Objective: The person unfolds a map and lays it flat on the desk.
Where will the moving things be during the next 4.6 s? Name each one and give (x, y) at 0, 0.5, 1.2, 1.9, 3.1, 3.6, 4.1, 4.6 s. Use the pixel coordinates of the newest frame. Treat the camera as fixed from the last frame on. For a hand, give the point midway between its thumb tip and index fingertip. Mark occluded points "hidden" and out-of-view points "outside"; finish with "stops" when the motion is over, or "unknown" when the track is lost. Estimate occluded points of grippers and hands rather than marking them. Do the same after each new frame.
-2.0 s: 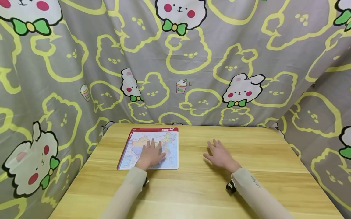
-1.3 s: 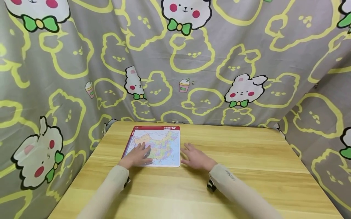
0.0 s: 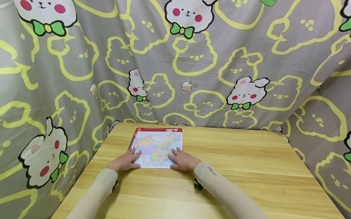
folding map with red border: (155, 147) (156, 147) (163, 149) (170, 150) (184, 153) (189, 153) (193, 153) (197, 154)

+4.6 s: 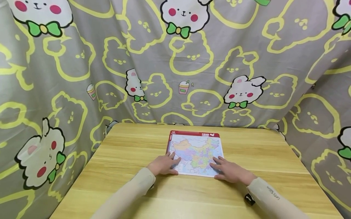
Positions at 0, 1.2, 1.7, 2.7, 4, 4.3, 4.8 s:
right hand: (213, 172) (215, 172) (216, 171) (219, 167) (219, 162) (219, 161) (217, 159)

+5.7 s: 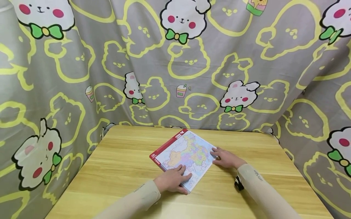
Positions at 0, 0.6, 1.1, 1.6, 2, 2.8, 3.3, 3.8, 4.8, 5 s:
left hand: (191, 186) (193, 186) (180, 172) (168, 163) (166, 161) unknown
right hand: (212, 158) (212, 157) (210, 162) (200, 176) (190, 185) (187, 188) (189, 188) (191, 188) (194, 186) (195, 185)

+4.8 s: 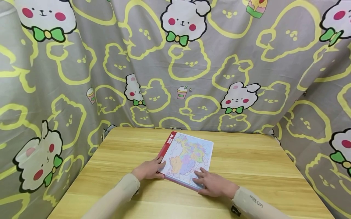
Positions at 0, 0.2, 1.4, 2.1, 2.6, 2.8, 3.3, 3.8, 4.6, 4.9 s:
folding map with red border: (185, 159) (184, 159) (185, 157) (185, 153) stops
right hand: (195, 187) (196, 187) (200, 180) unknown

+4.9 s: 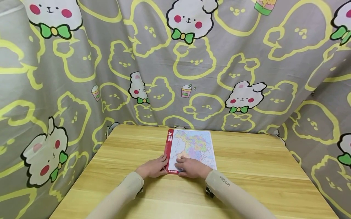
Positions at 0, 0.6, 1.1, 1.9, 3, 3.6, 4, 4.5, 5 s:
folding map with red border: (190, 151) (191, 151) (193, 150) (196, 147) (200, 145) (202, 146) (201, 145) stops
right hand: (176, 171) (177, 169) (180, 164) (183, 162) (199, 156) (207, 155) (210, 153) (212, 152) (216, 150)

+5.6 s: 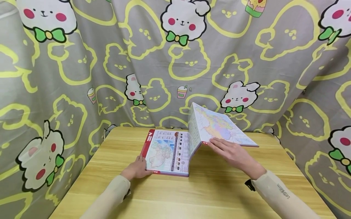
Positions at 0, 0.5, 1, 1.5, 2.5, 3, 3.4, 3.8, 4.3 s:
folding map with red border: (196, 144) (197, 143) (198, 143) (199, 143) (197, 145) (194, 147) (194, 148) stops
left hand: (148, 167) (146, 166) (143, 166) (141, 166) (134, 165) (132, 165) stops
right hand: (214, 148) (218, 148) (223, 148) (229, 150) (233, 158) (232, 164) (229, 169) (229, 173) (227, 175)

